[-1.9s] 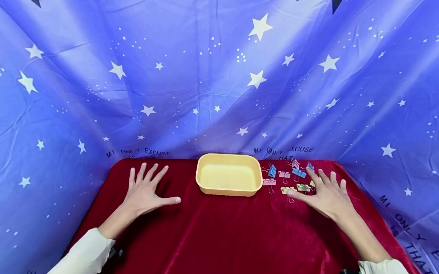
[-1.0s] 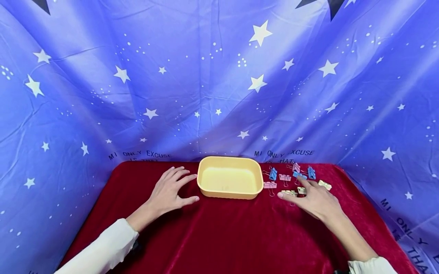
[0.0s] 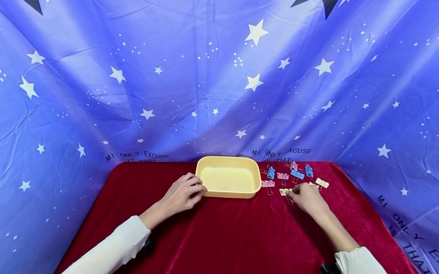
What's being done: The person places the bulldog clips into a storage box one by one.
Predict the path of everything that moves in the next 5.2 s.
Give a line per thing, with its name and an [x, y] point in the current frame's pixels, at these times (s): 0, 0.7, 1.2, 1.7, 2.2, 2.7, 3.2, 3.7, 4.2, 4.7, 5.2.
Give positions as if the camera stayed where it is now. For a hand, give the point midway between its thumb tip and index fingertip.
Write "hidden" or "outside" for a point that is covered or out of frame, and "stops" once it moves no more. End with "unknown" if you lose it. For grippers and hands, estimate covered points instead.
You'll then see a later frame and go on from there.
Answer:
yellow bulldog clip: [285, 192] [286, 190] [285, 188] [284, 187] [287, 188] [284, 179] [275, 171] [264, 166] [252, 165] [241, 168] [232, 174]
right hand: [296, 194] [300, 190] [300, 189] [300, 187] [303, 185] [301, 178] [292, 169] [280, 163] [267, 162] [254, 165] [244, 170]

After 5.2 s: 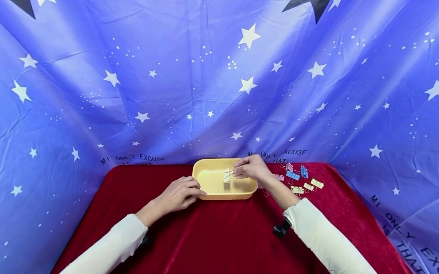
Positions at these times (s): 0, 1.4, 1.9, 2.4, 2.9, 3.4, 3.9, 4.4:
yellow bulldog clip: [227, 176] [211, 186] stops
right hand: [240, 171] [215, 178] [224, 175] [239, 173] [256, 170] [273, 172] [285, 175] [289, 179]

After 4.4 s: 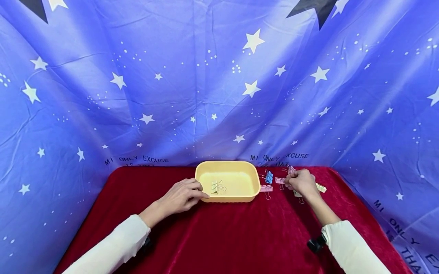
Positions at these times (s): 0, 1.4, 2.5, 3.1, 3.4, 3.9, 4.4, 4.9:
pink bulldog clip: [280, 180] hidden [277, 176] [269, 172] [264, 172] [252, 173] [243, 174] [238, 176]

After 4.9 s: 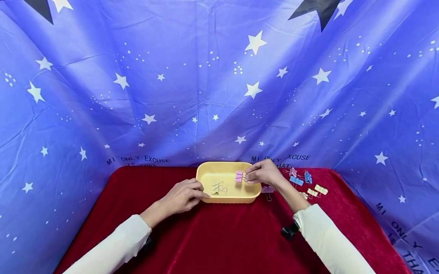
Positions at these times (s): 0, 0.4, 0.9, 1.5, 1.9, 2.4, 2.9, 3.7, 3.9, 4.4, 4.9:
pink bulldog clip: [239, 177] [234, 179] [231, 186] [232, 192] stops
right hand: [251, 176] [247, 177] [241, 181] [243, 179] [249, 179] [265, 178] [285, 185] [308, 194] [311, 195] stops

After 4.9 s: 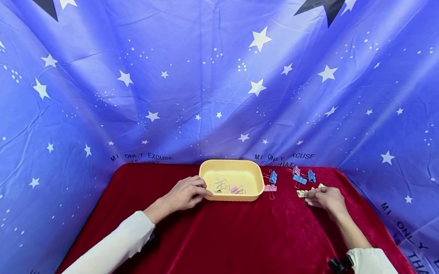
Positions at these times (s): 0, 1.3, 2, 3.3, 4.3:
yellow bulldog clip: [302, 193] [297, 189] [290, 182] [265, 173] [250, 181]
right hand: [314, 195] [312, 192] [303, 184] [279, 173] [261, 176]

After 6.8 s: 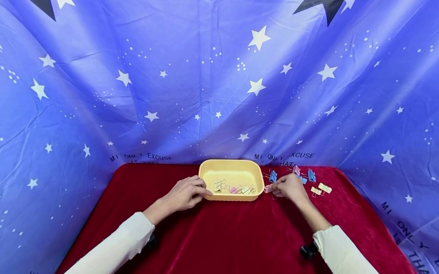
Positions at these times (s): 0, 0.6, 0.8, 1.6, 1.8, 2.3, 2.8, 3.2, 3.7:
pink bulldog clip: [269, 189] [269, 186] [271, 185] [274, 177] [272, 173] [267, 168] [258, 166] [250, 169] [244, 175]
right hand: [279, 188] [284, 185] [287, 184] [288, 178] [286, 175] [283, 169] [274, 165] [264, 167] [255, 169]

